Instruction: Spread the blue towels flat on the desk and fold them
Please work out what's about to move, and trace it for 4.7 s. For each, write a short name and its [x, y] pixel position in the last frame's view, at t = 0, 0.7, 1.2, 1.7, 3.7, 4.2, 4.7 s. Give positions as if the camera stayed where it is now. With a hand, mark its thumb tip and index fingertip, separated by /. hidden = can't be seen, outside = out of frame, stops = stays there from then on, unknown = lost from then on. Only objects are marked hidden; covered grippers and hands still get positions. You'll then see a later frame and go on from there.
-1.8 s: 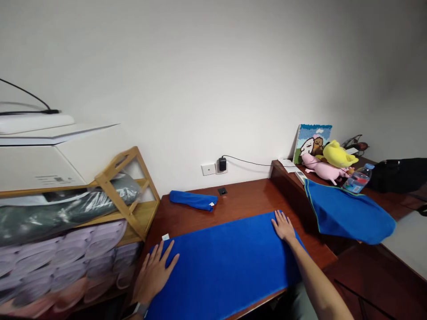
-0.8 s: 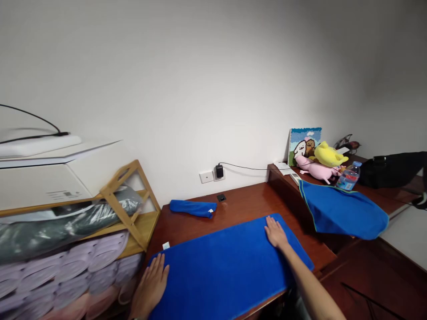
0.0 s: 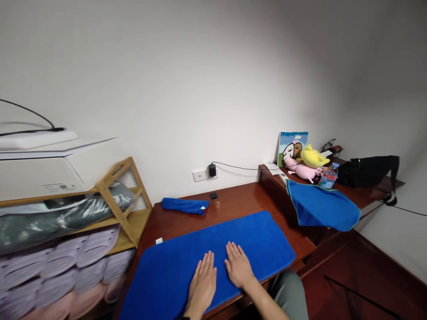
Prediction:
blue towel with white tag: [213, 260] [213, 260] [213, 260] [213, 260] [213, 260] [216, 252] [209, 267]
left hand: [213, 269]/[214, 254] [131, 314]/[127, 298] [202, 249]/[202, 236] [156, 258]/[155, 247] [275, 298]/[277, 291] [292, 261]/[298, 257] [288, 269]/[291, 263]
right hand: [227, 259]/[226, 244] [276, 241]/[277, 231] [220, 238]/[220, 227] [261, 219]/[263, 212] [287, 229]/[282, 229] [265, 210]/[266, 212] [259, 207]/[259, 210]

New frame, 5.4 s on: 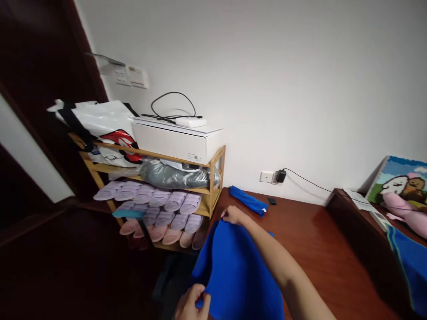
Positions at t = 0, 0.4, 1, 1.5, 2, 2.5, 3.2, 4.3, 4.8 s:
blue towel with white tag: [237, 271] [226, 273] [224, 261] [265, 239] [306, 286] [285, 272] [283, 264] stops
right hand: [225, 219]/[221, 219] [219, 224]/[214, 224] [226, 209]/[226, 208] [343, 226]/[330, 216] [376, 254]/[362, 244] [309, 237]/[303, 235] [290, 225]/[285, 217] [279, 232]/[278, 221] [304, 238]/[305, 230]

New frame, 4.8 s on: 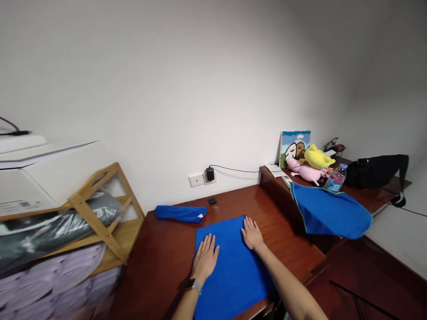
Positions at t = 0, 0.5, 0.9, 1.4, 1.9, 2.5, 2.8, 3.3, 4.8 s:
left hand: [217, 249]/[215, 237] [214, 278]/[210, 262] [218, 279]/[217, 261] [217, 299]/[211, 277] [225, 290]/[224, 270] [209, 295]/[202, 272] [216, 243]/[216, 232] [207, 244]/[200, 235] [204, 239]/[199, 230]
right hand: [242, 230]/[243, 221] [236, 257]/[236, 243] [238, 260]/[238, 244] [259, 273]/[260, 256] [230, 279]/[229, 261] [252, 260]/[253, 245] [219, 240]/[219, 229] [244, 226]/[245, 217] [240, 224]/[243, 215]

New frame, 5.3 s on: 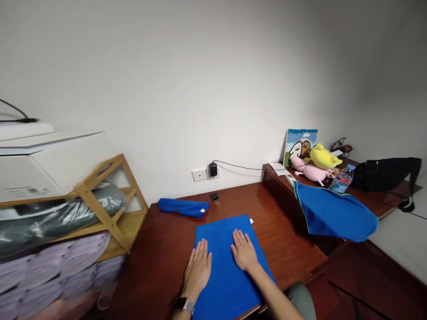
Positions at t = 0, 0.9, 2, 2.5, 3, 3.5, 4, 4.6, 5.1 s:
left hand: [210, 254]/[207, 241] [205, 287]/[203, 267] [220, 240]/[219, 228] [204, 241]/[199, 230] [217, 277]/[216, 259] [218, 248]/[218, 234] [199, 238]/[197, 228] [207, 258]/[205, 246] [220, 232]/[220, 222]
right hand: [231, 244]/[232, 232] [256, 259]/[257, 244] [228, 235]/[228, 224] [248, 225]/[249, 217] [242, 264]/[242, 248] [232, 242]/[232, 229] [243, 223]/[244, 214] [244, 244]/[242, 232] [224, 229]/[223, 220]

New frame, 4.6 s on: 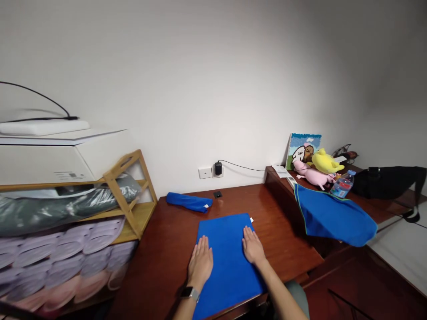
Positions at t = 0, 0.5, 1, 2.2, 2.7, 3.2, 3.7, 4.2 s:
left hand: [208, 249]/[207, 238] [221, 226]/[221, 218] [206, 227]/[203, 218] [222, 255]/[223, 241] [199, 254]/[198, 240] [206, 270]/[207, 254] [224, 277]/[227, 260] [199, 278]/[198, 261]
right hand: [243, 239]/[242, 229] [225, 224]/[225, 216] [245, 218]/[246, 211] [225, 250]/[223, 237] [250, 242]/[251, 231] [248, 254]/[248, 241] [229, 271]/[227, 254] [255, 257]/[257, 244]

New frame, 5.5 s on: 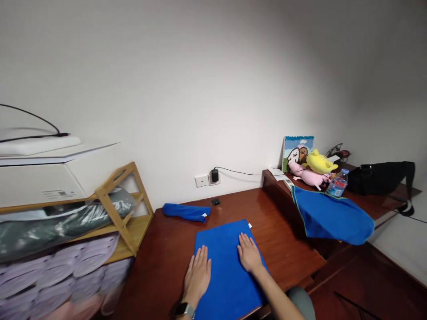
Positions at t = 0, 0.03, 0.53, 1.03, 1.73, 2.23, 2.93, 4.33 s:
blue towel with white tag: [228, 268] [228, 268] [228, 268] [228, 261] [276, 217] [335, 181] [332, 205] [321, 215]
left hand: [208, 260]/[206, 247] [204, 260]/[202, 248] [170, 280]/[173, 273] [201, 235]/[200, 238] [245, 198]/[234, 197] [303, 156]/[291, 156] [305, 168]/[300, 169] [180, 251]/[182, 248]
right hand: [238, 246]/[238, 236] [243, 244]/[242, 235] [262, 236]/[259, 233] unknown

